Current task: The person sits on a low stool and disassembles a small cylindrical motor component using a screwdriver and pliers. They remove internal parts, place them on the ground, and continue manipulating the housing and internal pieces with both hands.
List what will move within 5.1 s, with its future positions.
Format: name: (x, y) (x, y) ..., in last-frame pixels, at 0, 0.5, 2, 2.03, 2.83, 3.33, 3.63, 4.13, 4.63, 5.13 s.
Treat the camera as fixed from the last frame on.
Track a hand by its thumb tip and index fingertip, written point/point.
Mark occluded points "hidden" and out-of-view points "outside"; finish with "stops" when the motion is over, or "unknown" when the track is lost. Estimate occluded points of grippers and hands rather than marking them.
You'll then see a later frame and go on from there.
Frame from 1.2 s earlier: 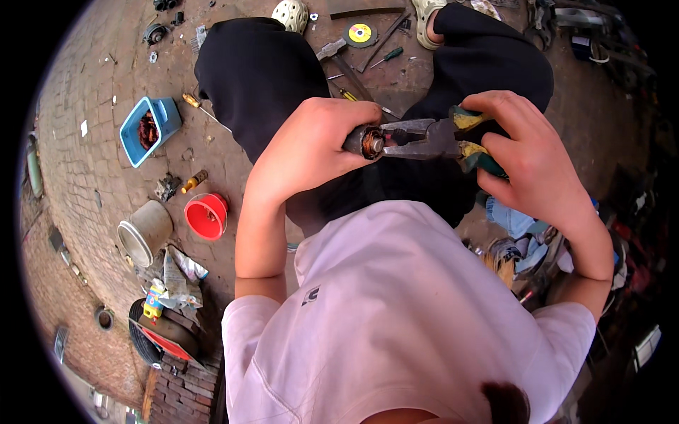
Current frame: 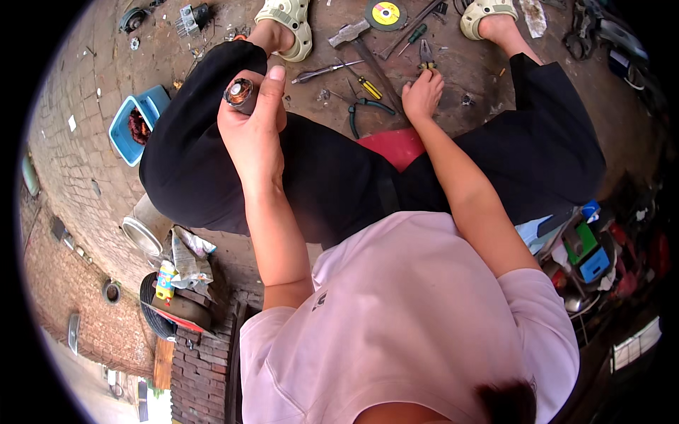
small cylindrical motor component: (242, 94) (292, 72) (400, 5) (400, 6) (403, 6) (400, 7) (399, 3) (400, 3) (409, 10) (411, 11)
yellow and black screwdriver: (364, 83) hidden outside outside outside outside outside outside outside outside
left hand: (276, 70)/(269, 99) (328, 60)/(314, 80) (418, 6)/(415, 11) (418, 6)/(415, 12) (419, 8)/(415, 13) (416, 9)/(412, 14) (414, 7)/(412, 10) (414, 7)/(411, 7) (418, 7)/(414, 15) (418, 7)/(415, 15)
right hand: (410, 83)/(424, 73) (367, 90)/(371, 87) outside outside outside outside (447, 2)/outside (427, 0)/(425, 1) outside outside

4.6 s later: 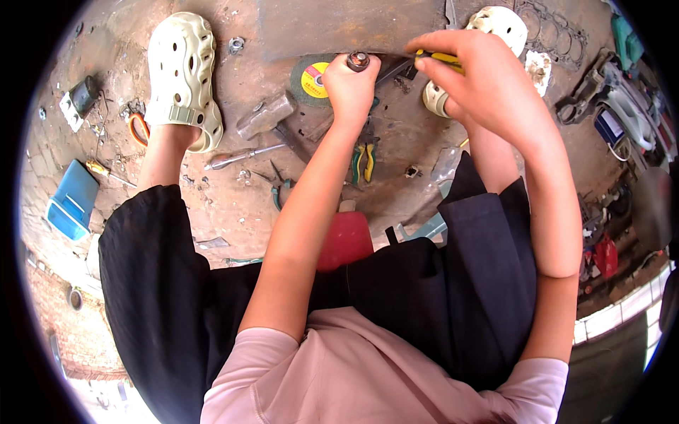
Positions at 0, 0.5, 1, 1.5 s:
yellow and black screwdriver: (423, 56) (409, 31) (412, 51) (428, 64)
right hand: (422, 64)/(416, 48) (421, 41)/(416, 44) (409, 61)/(410, 50) (423, 71)/(422, 58)

